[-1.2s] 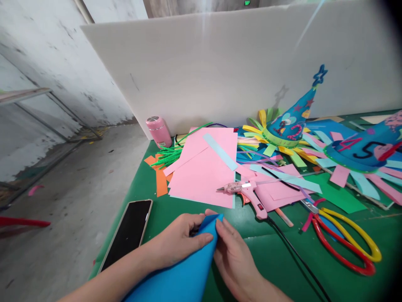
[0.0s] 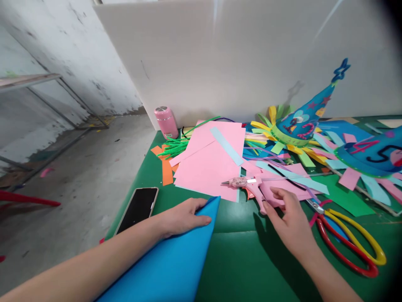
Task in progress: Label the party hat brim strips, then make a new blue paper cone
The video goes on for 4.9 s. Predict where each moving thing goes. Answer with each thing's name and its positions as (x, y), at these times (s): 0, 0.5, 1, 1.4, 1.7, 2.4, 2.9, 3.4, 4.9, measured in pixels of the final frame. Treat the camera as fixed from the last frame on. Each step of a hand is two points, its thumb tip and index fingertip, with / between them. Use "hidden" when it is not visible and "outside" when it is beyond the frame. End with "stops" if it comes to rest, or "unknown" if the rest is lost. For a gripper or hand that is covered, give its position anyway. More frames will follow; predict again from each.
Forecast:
blue paper cone: (173, 267) (175, 271) (179, 266) (182, 269) (184, 272) (188, 282) (189, 284) (190, 287) (187, 287)
pink hot glue gun: (251, 186) (254, 186) (272, 183) (280, 197) (280, 206) (277, 210) (280, 211) (284, 211) (275, 215)
left hand: (214, 221)/(217, 218) (215, 227)/(220, 218) (216, 222)/(217, 211) (216, 226)/(219, 215) (216, 228)/(219, 215) (219, 236)/(222, 214) (219, 239)/(222, 218) (219, 242)/(221, 222) (219, 243)/(219, 230)
right hand: (267, 204)/(271, 190) (262, 199)/(261, 189) (274, 198)/(267, 189) (282, 224)/(277, 205) (285, 234)/(276, 207) (281, 237)/(274, 208) (287, 240)/(281, 211) (291, 241)/(283, 214) (278, 240)/(266, 210)

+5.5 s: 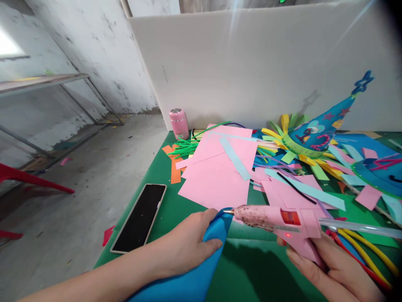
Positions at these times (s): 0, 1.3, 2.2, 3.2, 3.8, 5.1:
blue paper cone: (188, 280) (189, 281) (185, 288) (183, 296) (183, 294) (182, 289)
pink hot glue gun: (289, 224) (285, 222) (275, 230) (271, 228) (281, 223) (286, 194)
left hand: (223, 243)/(224, 229) (223, 244)/(228, 221) (223, 248)/(228, 220) (224, 254)/(227, 224) (224, 256)/(225, 223) (220, 248)/(223, 220)
right hand: (290, 254)/(281, 228) (288, 251)/(279, 228) (277, 256)/(256, 226) (285, 258)/(266, 223) (292, 257)/(282, 226) (289, 211)/(294, 202)

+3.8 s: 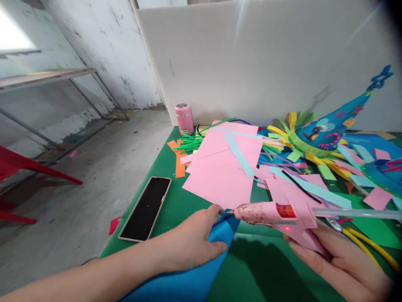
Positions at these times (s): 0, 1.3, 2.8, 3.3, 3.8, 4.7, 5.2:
blue paper cone: (187, 279) (186, 274) (190, 264) (184, 270) (194, 273) (196, 279) (197, 275)
pink hot glue gun: (285, 219) (290, 192) hidden hidden (398, 234) stops
left hand: (227, 247)/(228, 216) (223, 239)/(226, 214) (223, 233)/(222, 207) (222, 237)/(222, 211) (232, 244)/(230, 215) (235, 247)/(234, 230) (235, 237)/(238, 223)
right hand: (294, 252)/(285, 223) (292, 208)/(297, 201) unknown

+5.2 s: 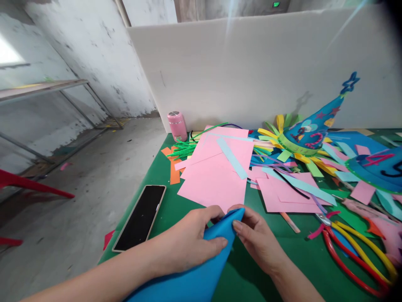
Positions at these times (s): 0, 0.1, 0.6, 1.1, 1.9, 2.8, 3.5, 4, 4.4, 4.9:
blue paper cone: (191, 280) (191, 281) (126, 263) (108, 244) (102, 236) (110, 223) (132, 248) (165, 253) (173, 255) (175, 256)
left hand: (227, 239)/(231, 225) (227, 239)/(231, 226) (223, 246)/(231, 237) (215, 232)/(228, 216) (219, 225)/(227, 217) (229, 215)/(225, 215) (226, 205)/(219, 207) (228, 209)/(221, 215) (225, 216)/(218, 220) (227, 216)/(218, 222)
right hand: (234, 222)/(230, 214) (235, 222)/(231, 213) (237, 232)/(232, 216) (248, 218)/(234, 211) (236, 217)/(231, 214) (236, 211)/(231, 212) (231, 203)/(229, 202) (228, 206)/(230, 212) (230, 204)/(230, 214) (229, 206)/(229, 216)

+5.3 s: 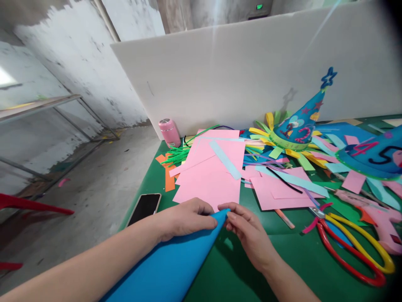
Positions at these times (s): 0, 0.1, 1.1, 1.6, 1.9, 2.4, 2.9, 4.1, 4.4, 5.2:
blue paper cone: (168, 266) (171, 265) (181, 268) (182, 269) (179, 269) (172, 284) (107, 187) (203, 147) (212, 159) (231, 163)
left hand: (219, 224)/(212, 231) (221, 225)/(213, 232) (221, 239)/(209, 241) (221, 239)/(209, 242) (220, 237)/(209, 241) (221, 241)/(210, 243) (232, 223)/(223, 216) (232, 191)/(232, 197) (228, 207)/(230, 213) (241, 220)/(241, 217)
right hand: (227, 213)/(219, 211) (229, 215)/(221, 209) (236, 231)/(228, 207) (234, 230)/(229, 197) (231, 227)/(227, 196) (222, 223)/(225, 233) (233, 210)/(230, 212) (240, 210)/(234, 212) (252, 221)/(244, 212) (226, 204)/(226, 200)

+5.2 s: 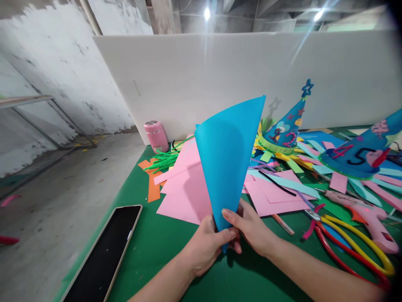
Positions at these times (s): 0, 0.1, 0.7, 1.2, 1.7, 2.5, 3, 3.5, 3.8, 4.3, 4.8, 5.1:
blue paper cone: (226, 164) (227, 161) (237, 149) (231, 155) (231, 154) (209, 144) (208, 153) (209, 163) (218, 167) (234, 158) (241, 145) (246, 147)
left hand: (241, 230)/(240, 226) (239, 226)/(239, 228) (239, 230)/(240, 232) (232, 231)/(241, 235) (234, 238)/(238, 227) (226, 233)/(220, 239) (216, 240)/(227, 238) (218, 215)/(219, 207) (214, 221)/(221, 220) (228, 214)/(209, 184) (227, 211)/(202, 173) (222, 213)/(208, 180)
right hand: (223, 211)/(222, 207) (224, 211)/(223, 208) (227, 206)/(226, 204) (224, 205)/(225, 206) (222, 210)/(223, 210) (214, 203)/(211, 188) (223, 194)/(214, 175) (214, 190)/(217, 174) (248, 162)/(259, 144) (259, 151)/(257, 156) (263, 163)/(261, 161) (262, 171)/(257, 165)

